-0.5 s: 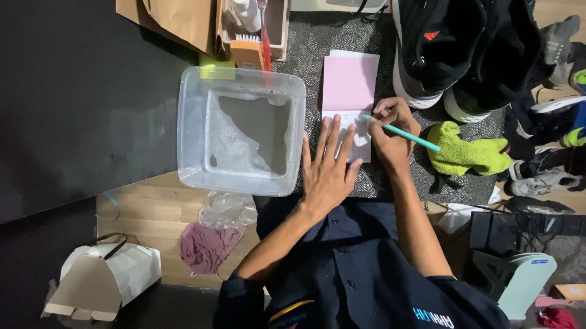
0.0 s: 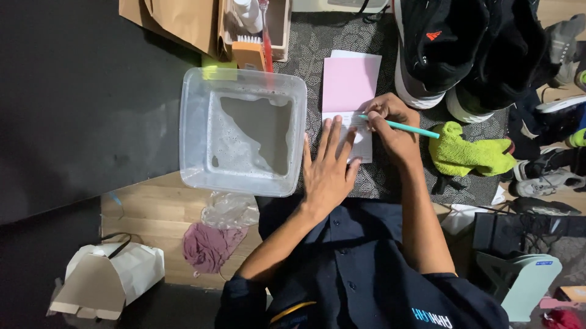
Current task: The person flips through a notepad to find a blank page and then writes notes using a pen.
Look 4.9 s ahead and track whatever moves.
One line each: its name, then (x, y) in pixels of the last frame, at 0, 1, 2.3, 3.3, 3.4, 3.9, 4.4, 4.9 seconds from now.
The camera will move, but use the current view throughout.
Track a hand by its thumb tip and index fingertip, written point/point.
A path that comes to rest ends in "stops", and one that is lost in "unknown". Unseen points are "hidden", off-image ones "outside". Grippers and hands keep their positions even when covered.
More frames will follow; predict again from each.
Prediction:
teal pen: (400, 126) (387, 137) (383, 144) stops
left hand: (359, 161)/(353, 136) (355, 166)/(350, 134) (354, 165)/(342, 126) stops
right hand: (368, 112)/(375, 128) (357, 121)/(364, 125) (353, 125)/(361, 132) stops

